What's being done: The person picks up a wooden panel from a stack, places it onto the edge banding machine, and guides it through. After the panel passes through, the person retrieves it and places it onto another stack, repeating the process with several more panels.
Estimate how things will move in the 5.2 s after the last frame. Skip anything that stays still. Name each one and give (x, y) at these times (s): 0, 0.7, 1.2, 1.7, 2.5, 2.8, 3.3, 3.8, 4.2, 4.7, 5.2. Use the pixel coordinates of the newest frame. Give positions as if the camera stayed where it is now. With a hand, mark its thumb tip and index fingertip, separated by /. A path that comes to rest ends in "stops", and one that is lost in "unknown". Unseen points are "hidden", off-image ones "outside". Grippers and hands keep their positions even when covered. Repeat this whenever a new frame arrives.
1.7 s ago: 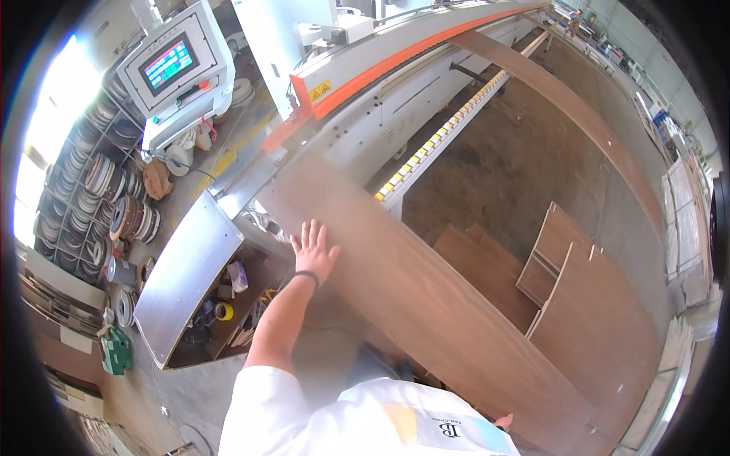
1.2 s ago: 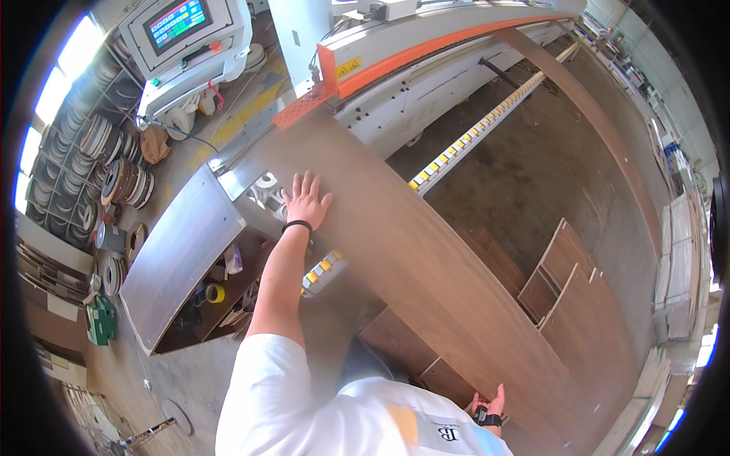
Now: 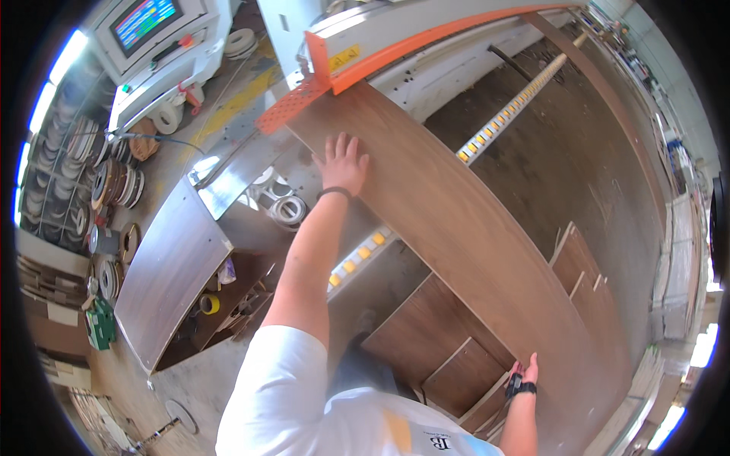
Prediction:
long narrow wooden panel: (479, 245) (605, 129) stops
wide wooden panel with white label: (607, 325) (607, 325) (607, 325) (583, 381) (570, 401) (550, 392) (532, 381) (527, 375) (515, 397) (498, 387) (449, 370)
left hand: (361, 155)/(349, 136) (431, 273)/(435, 264) (474, 370)/(469, 368) (507, 346)/(499, 338) (460, 373)/(449, 367) (417, 362)/(413, 355) (402, 346)/(394, 343) (404, 351)/(396, 340) (372, 361)/(365, 354) (356, 368)/(347, 365) (283, 323)/(278, 321)
right hand: (536, 348)/(524, 351) (452, 401)/(448, 402) (440, 434)/(431, 435) outside (427, 450)/(420, 450) (442, 439)/(435, 438) (421, 439)/(412, 441) (415, 455)/(408, 454) (459, 438)/(450, 439) (466, 441)/(452, 430) (431, 442)/(416, 428)

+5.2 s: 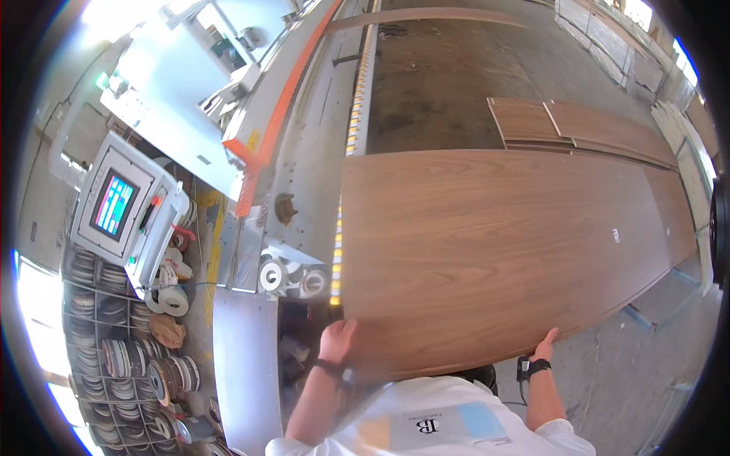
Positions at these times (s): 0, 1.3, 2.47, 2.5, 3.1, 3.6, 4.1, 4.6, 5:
wide wooden panel with white label: (508, 256) (422, 250) (463, 239) stops
air blow gun with hose: hidden (126, 294) (139, 363) (145, 369) (175, 387) (348, 421) (508, 363) (582, 403) (519, 387)
left hand: (351, 318)/(350, 325) (158, 278)/(150, 283) (207, 368)/(200, 368) (208, 377)/(201, 376) (264, 372)/(257, 367) (348, 336)/(343, 334) (437, 307)/(430, 303) (485, 353)/(476, 342) (402, 376)/(405, 374)
right hand: (559, 324)/(541, 331) (487, 375)/(492, 378) (459, 364)/(462, 366) (460, 362)/(463, 364) (460, 362)/(462, 365) (504, 391)/(501, 392) (534, 385)/(529, 385) (526, 388)/(520, 390) (530, 370)/(524, 373)

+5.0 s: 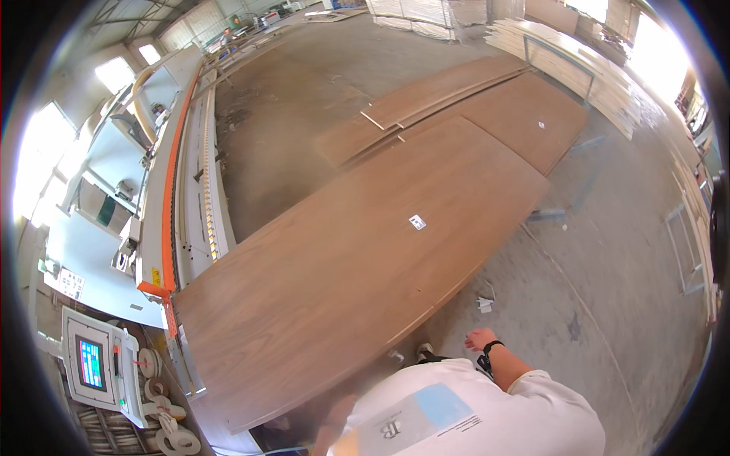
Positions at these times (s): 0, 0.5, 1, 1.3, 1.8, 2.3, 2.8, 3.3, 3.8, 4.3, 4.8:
wide wooden panel with white label: (371, 256) (371, 256) (371, 256) (371, 256) (371, 256) (371, 256) (342, 272) (318, 287) (305, 296) (289, 306) (269, 299)
air blow gun with hose: (394, 357) (289, 416) (170, 442) (142, 434) (141, 413) (134, 400) stops
left hand: (355, 398)/(360, 396) (329, 419)/(319, 417) (195, 436)/(194, 437) (156, 422)/(161, 427) (146, 410)/(150, 418) (201, 400)/(192, 399) (265, 400)/(245, 402) (260, 395)/(241, 400) (253, 399)/(236, 402) (238, 406)/(223, 406) (227, 386)/(214, 388)
right hand: (467, 332)/(466, 336) (434, 319)/(437, 323) (428, 328)/(432, 330) (416, 334)/(419, 338) (425, 351)/(429, 356) (464, 315)/(464, 319) (476, 266)/(469, 271) (474, 254)/(465, 261) (459, 259)/(453, 273) (453, 265)/(448, 280) (436, 251)/(434, 268)

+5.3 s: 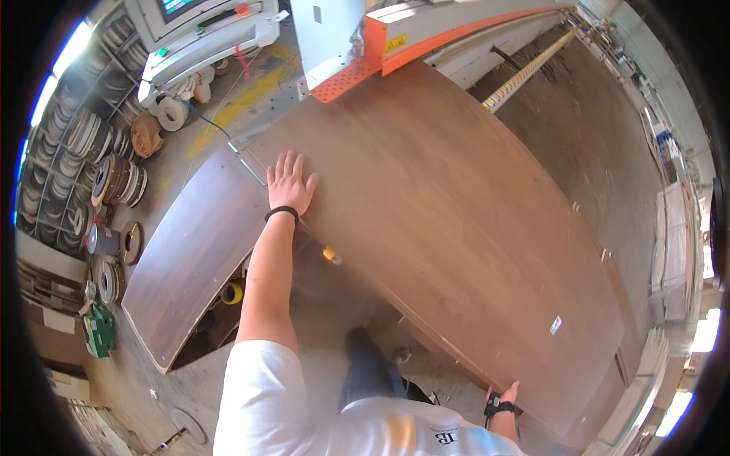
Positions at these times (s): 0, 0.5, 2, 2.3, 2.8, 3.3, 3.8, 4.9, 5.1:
wide wooden panel with white label: (468, 228) (515, 223) (610, 112) stops
wide wooden panel with white label: (596, 412) (596, 412) (596, 412) (596, 412) (596, 412) (596, 412) (592, 385) (606, 400) (608, 393)
left hand: (313, 173)/(298, 152) (350, 193)/(345, 164) (365, 253)/(357, 247) (378, 270)/(371, 264) (413, 273)/(420, 250) (444, 348)/(442, 345) (430, 349)/(423, 348) (531, 361)/(520, 366) (531, 346)/(521, 353)
right hand: (519, 377)/(505, 372) (484, 390)/(478, 389) (422, 439)/(412, 439) (434, 430)/(424, 430) (445, 416)/(434, 417) (472, 417)/(460, 416) (506, 413)/(493, 411) (515, 401)/(503, 392) (529, 413)/(519, 406)

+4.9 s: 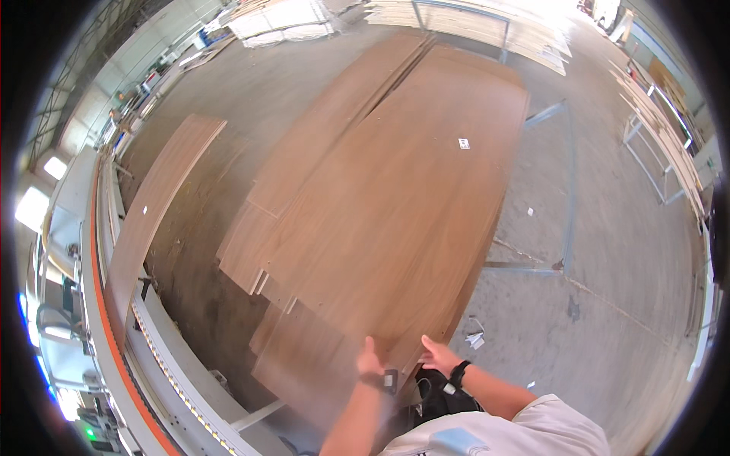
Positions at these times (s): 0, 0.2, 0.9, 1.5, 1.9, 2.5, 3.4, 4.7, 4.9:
wide wooden panel with white label: (399, 205) (380, 225) (326, 399) outside outside outside outside outside outside
left hand: (367, 335)/(378, 342) (342, 356)/(353, 363) outside outside outside outside outside outside outside
right hand: (431, 328)/(424, 335) (456, 286)/(448, 295) (449, 346)/(454, 347) outside (447, 399)/(452, 398) (461, 341)/(458, 341) (448, 392)/(452, 381) (413, 386)/(417, 385) (396, 382)/(399, 384)

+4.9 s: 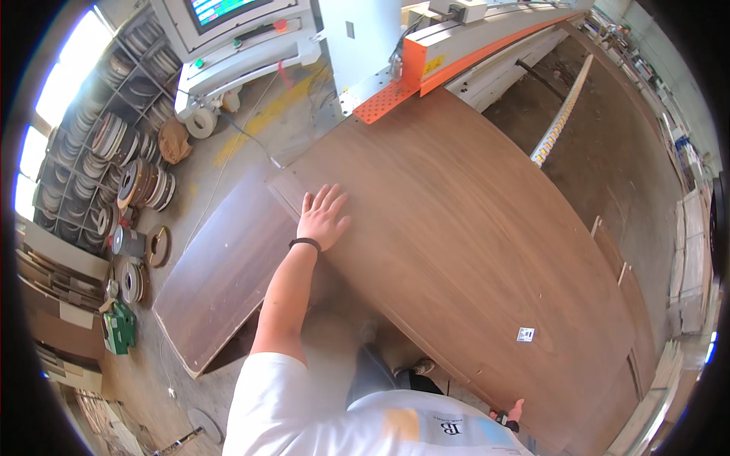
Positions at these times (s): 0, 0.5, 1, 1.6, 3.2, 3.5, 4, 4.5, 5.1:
wide wooden panel with white label: (473, 256) (507, 236) (547, 234) (657, 288) stops
wide wooden panel: (613, 421) (613, 421) (613, 421) (613, 421) (621, 417) (617, 415) (614, 420) (611, 411) (629, 412)
left hand: (346, 215)/(343, 192) (383, 180)/(378, 159) (407, 214)/(412, 192) (445, 358)/(445, 351) (487, 377)/(480, 372) (477, 374)/(468, 370) (470, 356)/(466, 355) (506, 379)/(500, 377) (539, 364)/(532, 361)
right hand: (520, 394)/(506, 390) (537, 370)/(525, 372) (455, 421)/(449, 422) (451, 434)/(439, 435) (527, 416)/(524, 426) (527, 421)/(519, 421) (523, 421)/(510, 419) (503, 419)/(487, 413) (541, 428)/(529, 424)

